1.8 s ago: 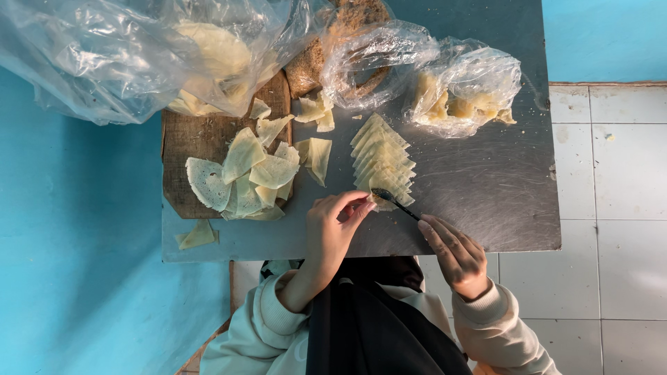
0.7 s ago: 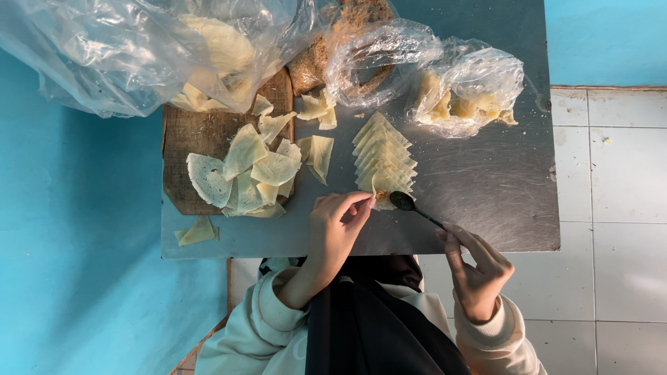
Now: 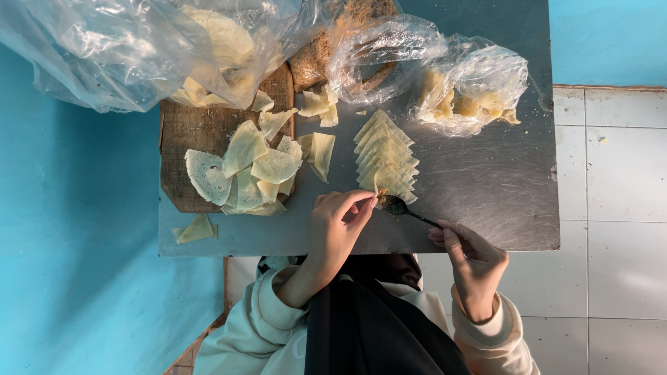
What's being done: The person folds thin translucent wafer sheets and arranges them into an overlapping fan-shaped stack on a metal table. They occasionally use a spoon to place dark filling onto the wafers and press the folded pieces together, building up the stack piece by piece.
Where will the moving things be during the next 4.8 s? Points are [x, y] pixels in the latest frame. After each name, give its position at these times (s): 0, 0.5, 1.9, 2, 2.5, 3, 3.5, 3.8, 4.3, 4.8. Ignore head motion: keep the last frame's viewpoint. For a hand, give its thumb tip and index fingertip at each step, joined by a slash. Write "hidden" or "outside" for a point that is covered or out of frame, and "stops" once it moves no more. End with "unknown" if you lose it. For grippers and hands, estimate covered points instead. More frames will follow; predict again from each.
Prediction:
small black spoon: [413, 215] [424, 190] [412, 77] [410, 69] [406, 69] [401, 69] [423, 186] [413, 198] [399, 204] [394, 210]
right hand: [447, 232]/[444, 222] [466, 208]/[463, 199] [449, 104]/[448, 90] [427, 93]/[423, 72] [397, 78]/[400, 67] [411, 79]/[414, 66] [466, 201]/[464, 190] [451, 218]/[451, 208] [434, 235]/[426, 224] [417, 246]/[413, 230]

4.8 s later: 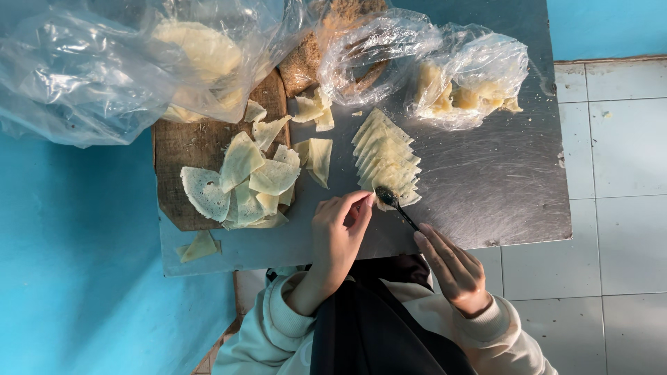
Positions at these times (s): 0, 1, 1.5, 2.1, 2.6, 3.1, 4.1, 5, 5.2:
small black spoon: [400, 210] [405, 216] [423, 163] [376, 81] stops
left hand: [372, 201]/[369, 194] [373, 202]/[370, 194] [377, 206]/[371, 195] [375, 211]/[371, 194] [376, 212]/[380, 194] [377, 208]/[376, 195] [377, 211]/[379, 193] [374, 216]/[379, 195] [373, 216]/[380, 192]
right hand: [427, 246]/[422, 230] [454, 243]/[438, 238] [461, 192]/[460, 185] [415, 134]/[415, 115] [412, 204]/[422, 193] [402, 202]/[412, 193] [392, 206]/[393, 191] [395, 207]/[392, 192] [406, 214]/[395, 195]

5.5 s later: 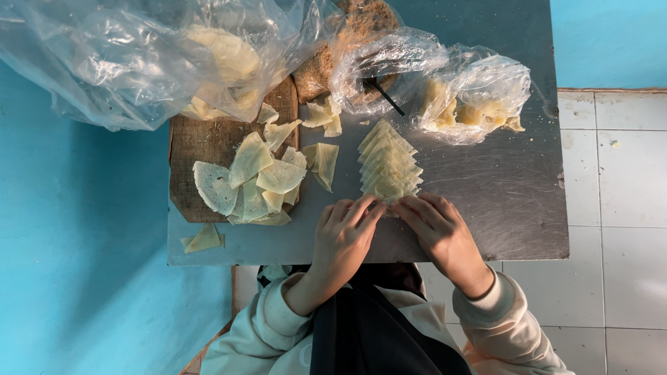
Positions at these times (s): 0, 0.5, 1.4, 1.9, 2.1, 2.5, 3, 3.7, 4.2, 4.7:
left hand: [373, 218]/[382, 202] [367, 222]/[380, 201] [367, 223]/[379, 201] [380, 224]/[379, 203] [386, 218]/[379, 205] [384, 208]/[380, 202] [381, 205]/[380, 198] [382, 205]/[378, 199] stops
right hand: [413, 229]/[396, 200] [411, 228]/[396, 199] [417, 231]/[397, 207] [409, 223]/[400, 207] [402, 213]/[402, 201] [402, 209]/[398, 199] [400, 218]/[392, 201] [401, 210]/[395, 196] [401, 201]/[392, 191] [405, 209]/[393, 190]

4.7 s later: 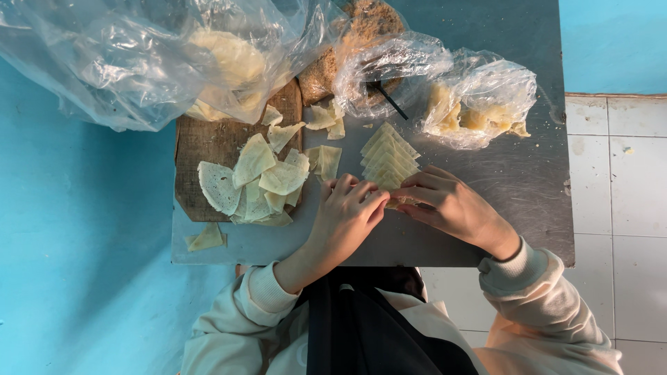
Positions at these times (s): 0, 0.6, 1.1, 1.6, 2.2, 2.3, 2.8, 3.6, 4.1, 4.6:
thin translucent wafer sheet: [391, 195] [393, 193] [393, 189] [391, 187] [391, 184] [389, 183] [389, 180] [389, 177] [391, 175] [387, 170]
left hand: [383, 204]/[384, 197] [385, 203]/[383, 194] [385, 198]/[382, 191] [384, 195]/[382, 187] [384, 195]/[382, 182] [384, 192]/[382, 181] [384, 190]/[382, 181] [384, 186]/[382, 177] [382, 183]/[381, 174] [381, 184]/[383, 169]
right hand: [406, 214]/[394, 194] [404, 207]/[399, 193] [400, 200]/[396, 187] [402, 196]/[393, 184] [398, 198]/[394, 183] [399, 196]/[395, 181] [398, 191]/[396, 179] [402, 190]/[395, 176] [403, 184]/[396, 171] [405, 183]/[395, 167]

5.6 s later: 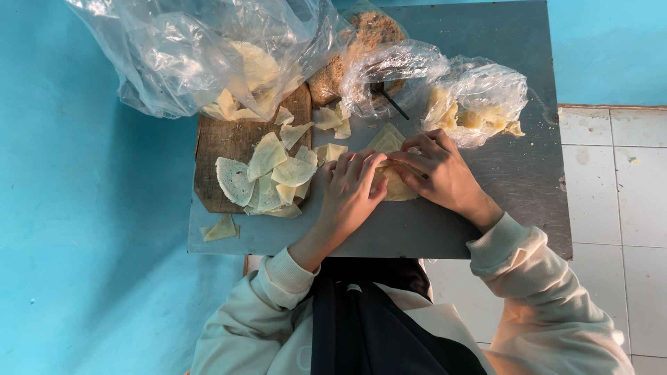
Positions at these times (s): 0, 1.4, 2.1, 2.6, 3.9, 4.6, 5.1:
thin translucent wafer sheet: [386, 160] [478, 292] hidden hidden hidden hidden hidden
left hand: [383, 179]/[381, 155] [384, 178]/[381, 154] [378, 180]/[381, 161] [375, 202]/[374, 189] [372, 203]/[373, 192] [382, 235]/[391, 223] [381, 234]/[385, 223]
right hand: [400, 174]/[392, 155] [486, 297]/[477, 277] [443, 197]/[434, 189] [459, 278]/[452, 267] [415, 211]/[409, 195] [394, 123]/[388, 100] [378, 91]/[381, 86]

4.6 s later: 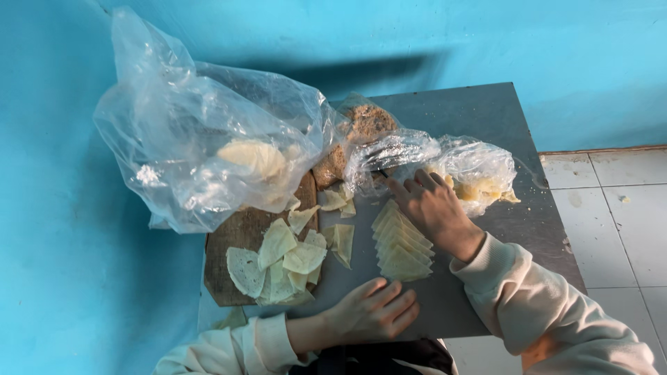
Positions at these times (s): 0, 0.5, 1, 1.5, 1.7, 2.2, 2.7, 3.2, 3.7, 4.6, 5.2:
small black spoon: [387, 176] [388, 173] [390, 169] [416, 180] [431, 219] [431, 263] [420, 269] [419, 278] [431, 262] [426, 217] [423, 187]
left hand: [403, 316]/[410, 303] [401, 315]/[404, 303] [391, 282]/[372, 277] [391, 282]/[378, 268] [391, 280]/[378, 271] [386, 275]/[377, 271] [391, 276]/[384, 272] [391, 274]/[386, 261] [390, 274]/[383, 261] [390, 275]/[387, 267] [389, 275]/[389, 269]
right hand: [399, 200]/[390, 179] [380, 171]/[382, 166] [396, 167]/[391, 164] [439, 185]/[427, 177] [458, 220]/[442, 218] [456, 269]/[442, 264] [449, 287]/[441, 279] [439, 307]/[434, 291] [452, 290]/[450, 277] [403, 170]/[403, 166] [442, 195]/[436, 186]

